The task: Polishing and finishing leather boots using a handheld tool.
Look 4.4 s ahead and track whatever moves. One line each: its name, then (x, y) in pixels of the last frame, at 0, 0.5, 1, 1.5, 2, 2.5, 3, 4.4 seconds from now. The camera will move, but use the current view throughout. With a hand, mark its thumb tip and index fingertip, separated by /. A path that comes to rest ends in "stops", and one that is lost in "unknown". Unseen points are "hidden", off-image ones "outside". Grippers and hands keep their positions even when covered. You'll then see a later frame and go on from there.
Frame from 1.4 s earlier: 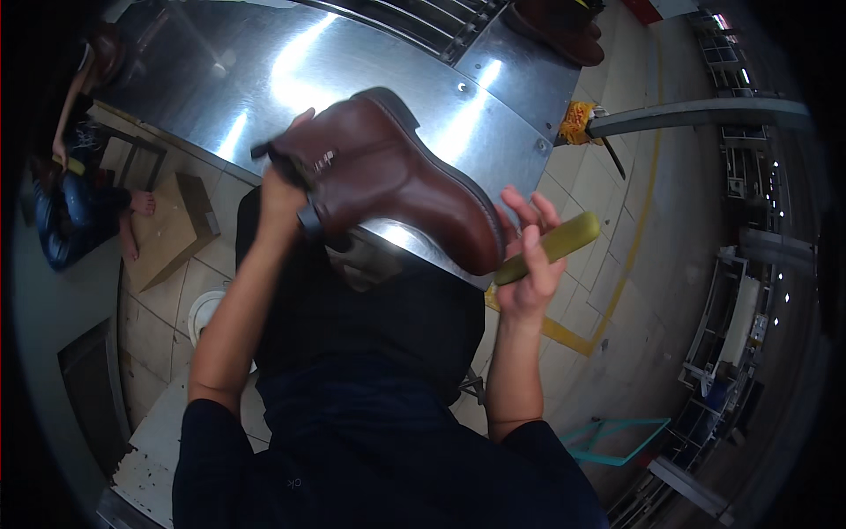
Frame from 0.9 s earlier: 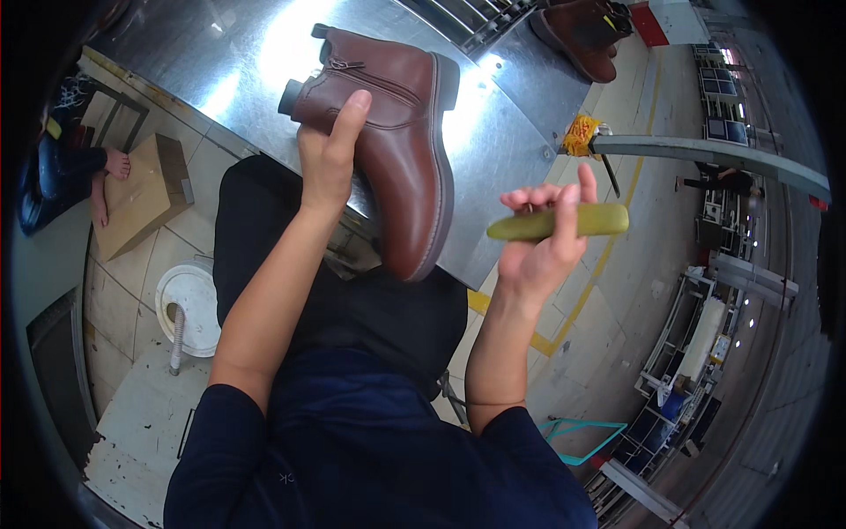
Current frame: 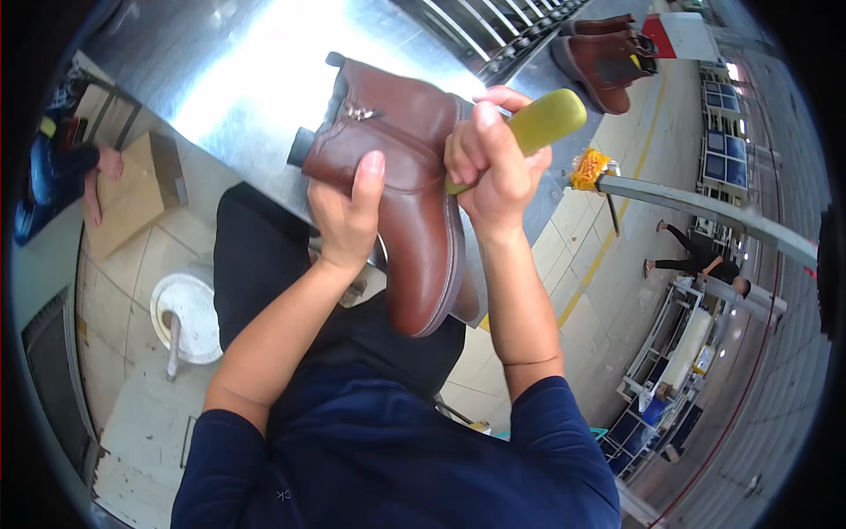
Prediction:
brown leather ankle boot: (400, 172) (401, 175) (433, 206) (397, 252) (398, 237) (309, 291) (310, 297) (316, 300)
olive-green polishing stick: (518, 136) (517, 139) (510, 283) (478, 283) (479, 281) (467, 249) (467, 248) (480, 236)
left hand: (375, 158)/(376, 142) (373, 154)/(375, 140) (392, 263)/(382, 184) (334, 287)/(366, 259) (327, 255)/(363, 209) (283, 338)/(259, 302) (285, 322)/(274, 296) (311, 324)/(281, 300)
right hand: (493, 115)/(488, 101) (482, 119)/(471, 106) (537, 257)/(515, 223) (475, 267)/(471, 224) (477, 265)/(468, 224) (447, 229)/(451, 196) (475, 219)/(443, 224) (489, 205)/(467, 217)

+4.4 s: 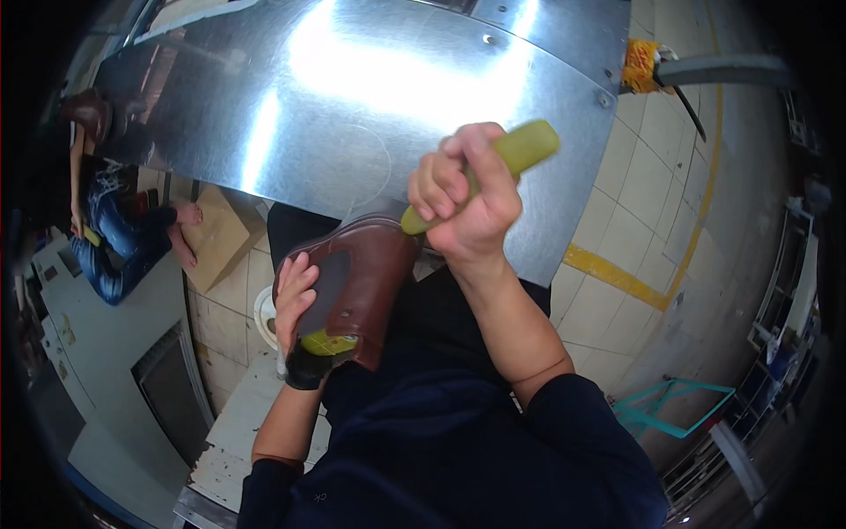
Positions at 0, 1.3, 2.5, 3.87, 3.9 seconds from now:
brown leather ankle boot: (350, 284) (404, 291) (377, 279) (386, 250) (388, 252)
olive-green polishing stick: (482, 172) (546, 253) (564, 366) (475, 212) (478, 214)
left hand: (354, 308)/(309, 291) (361, 319)/(343, 285) (368, 396)/(307, 265) (395, 343)/(367, 299) (396, 343)/(366, 299)
right hand: (478, 131)/(459, 154) (527, 223)/(502, 207) (521, 336)/(542, 273) (434, 203)/(434, 148) (438, 205)/(438, 147)

